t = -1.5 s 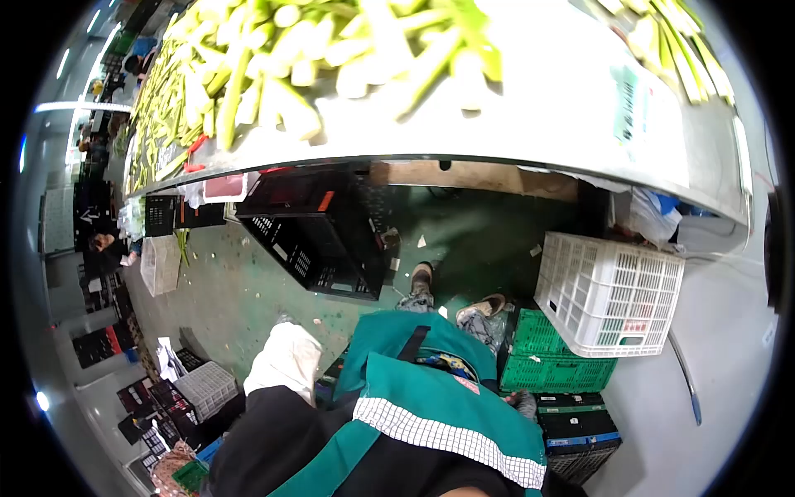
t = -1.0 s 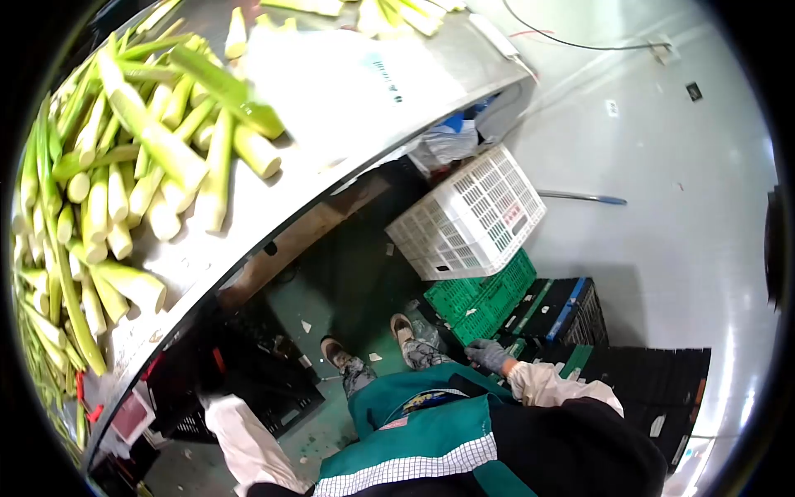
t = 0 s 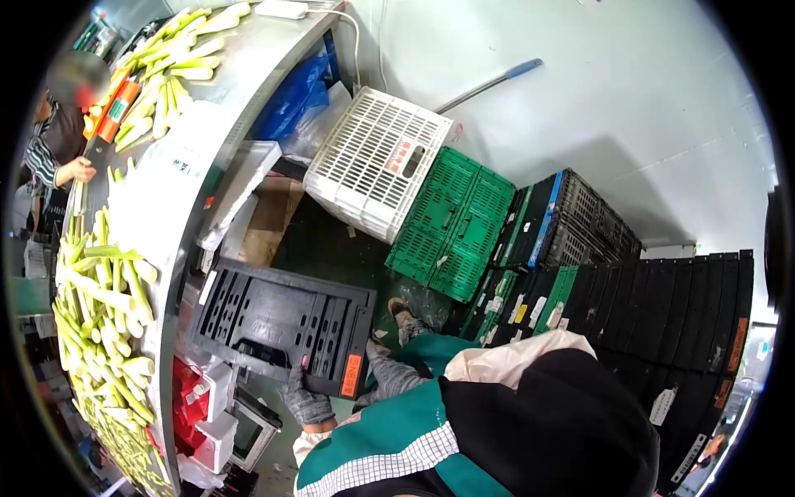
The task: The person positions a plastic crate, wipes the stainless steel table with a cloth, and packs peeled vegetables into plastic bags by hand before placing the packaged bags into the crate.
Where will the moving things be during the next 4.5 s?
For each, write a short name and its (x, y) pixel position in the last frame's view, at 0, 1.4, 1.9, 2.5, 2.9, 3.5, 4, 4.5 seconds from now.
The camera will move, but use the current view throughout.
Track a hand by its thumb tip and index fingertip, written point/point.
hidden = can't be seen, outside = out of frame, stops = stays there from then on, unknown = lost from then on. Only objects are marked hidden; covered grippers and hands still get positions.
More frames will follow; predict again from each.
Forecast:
black plastic crate: (286, 329) (387, 147) (388, 148) (374, 104) stops
clear printed plastic bag: (171, 180) (171, 180) (171, 180) (171, 180) (171, 180) (174, 156) (175, 147) (154, 157)
left hand: (300, 366)/(300, 359) (326, 236)/(314, 220) (300, 213)/(279, 215) (153, 193)/(150, 184) unknown
right hand: (370, 390)/(364, 351) (497, 95)/(501, 93) (494, 91)/(507, 85) (312, 95)/(314, 90) (201, 145)/(197, 112) (201, 138)/(206, 128) (194, 140)/(201, 142) (162, 175)/(170, 171)

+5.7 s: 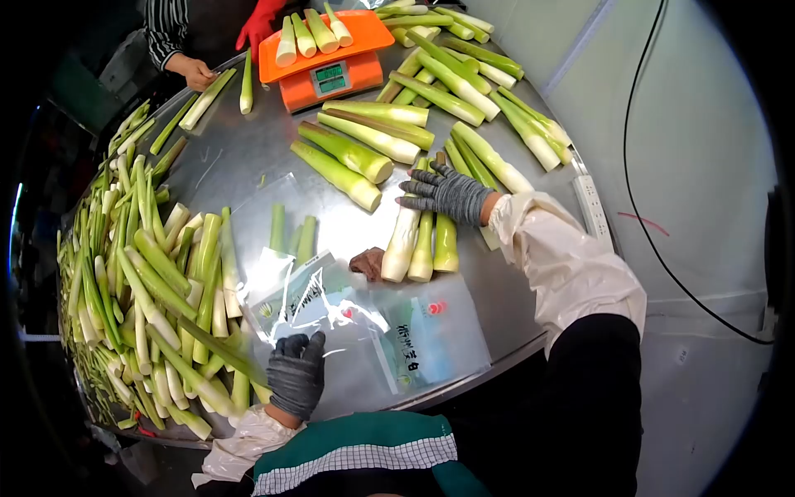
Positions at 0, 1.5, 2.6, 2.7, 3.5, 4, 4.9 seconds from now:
clear printed plastic bag: (298, 302) (316, 327) (367, 330) (373, 326) (388, 349) (394, 358) (352, 392)
bunch of three peeled stalks: (421, 230) (389, 395) (405, 375) (405, 375) (405, 386) (403, 414) (384, 408)
left hand: (316, 356)/(320, 336) (317, 364)/(313, 356) (358, 380)/(355, 369) (360, 375)/(356, 368) (385, 421)/(389, 413) (370, 419)/(368, 418) (329, 397)/(341, 399)
right hand: (435, 199)/(403, 196) (420, 443)/(417, 389) (406, 431)/(442, 392) (408, 431)/(444, 393) (388, 428)/(421, 387) (393, 453)/(404, 400) (417, 451)/(432, 414)

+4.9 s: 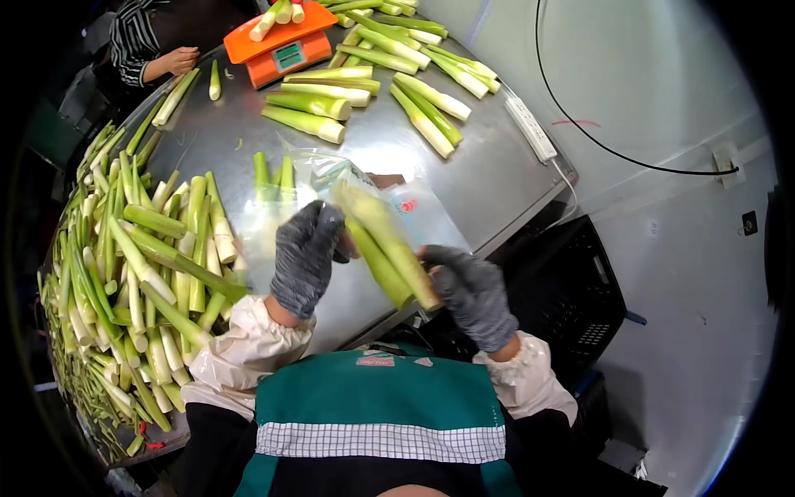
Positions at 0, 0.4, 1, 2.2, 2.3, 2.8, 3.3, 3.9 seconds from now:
clear printed plastic bag: (354, 211) (375, 214) (385, 166) (548, 216) (599, 259) (610, 279) (585, 248) (578, 250)
bunch of three peeled stalks: (385, 248) (398, 218) (393, 167) (552, 225) (602, 270) (609, 284) (585, 251) (579, 251)
stack of clear printed bags: (360, 263) (360, 263) (360, 263) (360, 263) (360, 263) (360, 263) (360, 263) (394, 236)
left hand: (336, 210)/(345, 231) (327, 148)/(336, 171) (261, 90)/(259, 137) (591, 113)/(551, 161) (668, 198)/(640, 207) (658, 217)/(650, 225) (456, 141)/(453, 150) (362, 193)/(355, 156)
right hand: (427, 275)/(430, 248) (411, 248)/(411, 214) (494, 148)/(507, 152) (471, 281)/(557, 162) (548, 269)/(615, 198) (634, 275)/(642, 272) (600, 242)/(606, 245) (607, 252)/(614, 255)

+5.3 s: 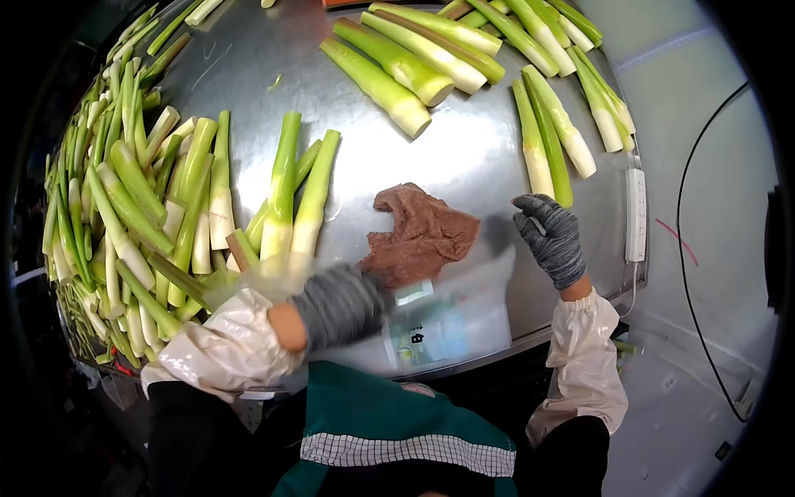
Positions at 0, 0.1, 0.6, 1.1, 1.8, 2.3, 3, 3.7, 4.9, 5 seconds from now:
stack of clear printed bags: (397, 326) (408, 369) (373, 412) (365, 391) (354, 377) (354, 368) (376, 330) (366, 294) (375, 324) (376, 325)
brown cloth: (419, 236) (419, 236) (412, 243) (389, 213) (463, 167) (528, 281) (539, 281) (599, 226) (535, 236) (555, 250)
left hand: (378, 326)/(369, 301) (363, 370)/(361, 353) (299, 437)/(310, 432) (296, 422)/(310, 413) (311, 407)/(329, 397) (313, 398)/(330, 386) (353, 376)/(350, 363) (334, 304)/(329, 287) (350, 359)/(346, 344) (347, 358)/(345, 343)
right hand: (522, 217)/(521, 201) (516, 223)/(519, 195) (401, 295)/(390, 272) (360, 285)/(363, 257) (415, 173)/(444, 140) (515, 300)/(523, 274) (526, 312)/(527, 288) (580, 253)/(581, 229) (520, 222)/(527, 203) (548, 246)/(556, 226)

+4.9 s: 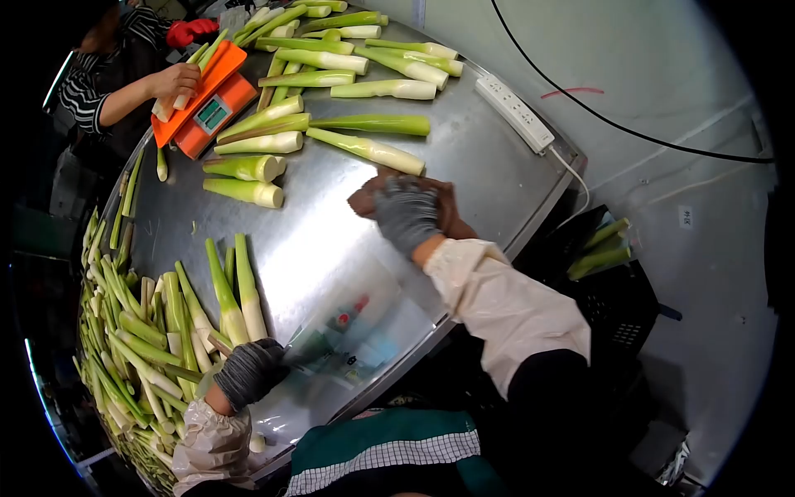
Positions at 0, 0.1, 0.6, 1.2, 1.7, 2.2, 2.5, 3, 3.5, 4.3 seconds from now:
stack of clear printed bags: (325, 348) (326, 348) (327, 362) (341, 325) stops
brown cloth: (410, 205) (438, 201) (520, 166) (529, 168) stops
bunch of three peeled stalks: (375, 124) (375, 124) (375, 124) (367, 122) (371, 118) (381, 112) (378, 124) (385, 136) (398, 98) (447, 184)
left hand: (288, 372)/(281, 362) (286, 372)/(282, 362) (288, 393)/(282, 382) (299, 312)/(288, 306) (295, 317)/(282, 293) (308, 322)/(300, 301) (313, 324)/(305, 305) (317, 328)/(311, 308) (313, 329)/(306, 309) (320, 323)/(310, 301)
right hand: (387, 205)/(384, 187) (427, 203)/(425, 183) (510, 169)/(520, 147) (366, 152)/(351, 109) (354, 147)/(347, 94) (352, 139)/(351, 92) (346, 135)/(347, 105) (334, 131)/(334, 120) (372, 68)/(385, 44) (482, 153)/(483, 119)

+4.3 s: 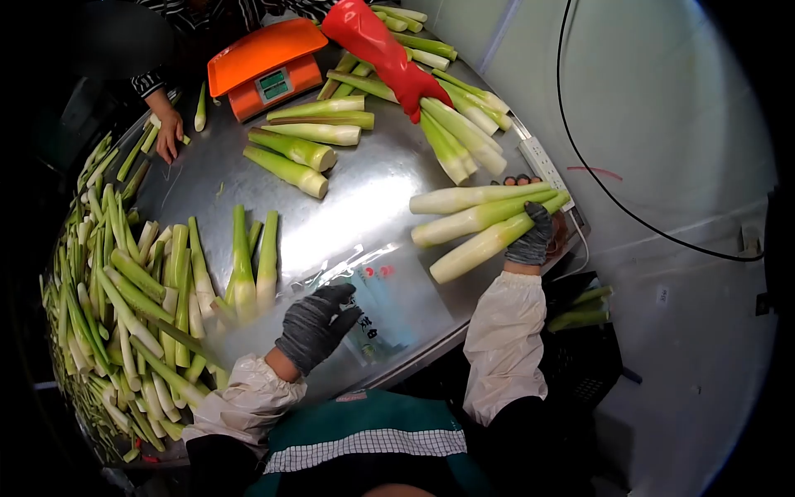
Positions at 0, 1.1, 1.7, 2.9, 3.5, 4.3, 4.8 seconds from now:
bunch of three peeled stalks: (484, 224) (537, 364) (519, 346) (485, 328) (464, 314) (424, 293) (415, 293)
clear printed plastic bag: (348, 318) (352, 310) (320, 309) (312, 314) (322, 288) (293, 279) (281, 270)
left hand: (356, 315)/(352, 293) (378, 303)/(381, 288) (378, 318)/(382, 308) (395, 312)/(389, 294) (398, 324)/(399, 314) (361, 318)/(359, 312) (365, 318)/(358, 289)
right hand: (529, 208)/(534, 182) (583, 367)/(590, 345) (569, 344)/(574, 322) (539, 312)/(540, 283) (503, 292)/(504, 268) (469, 285)/(466, 269) (458, 281)/(459, 275)

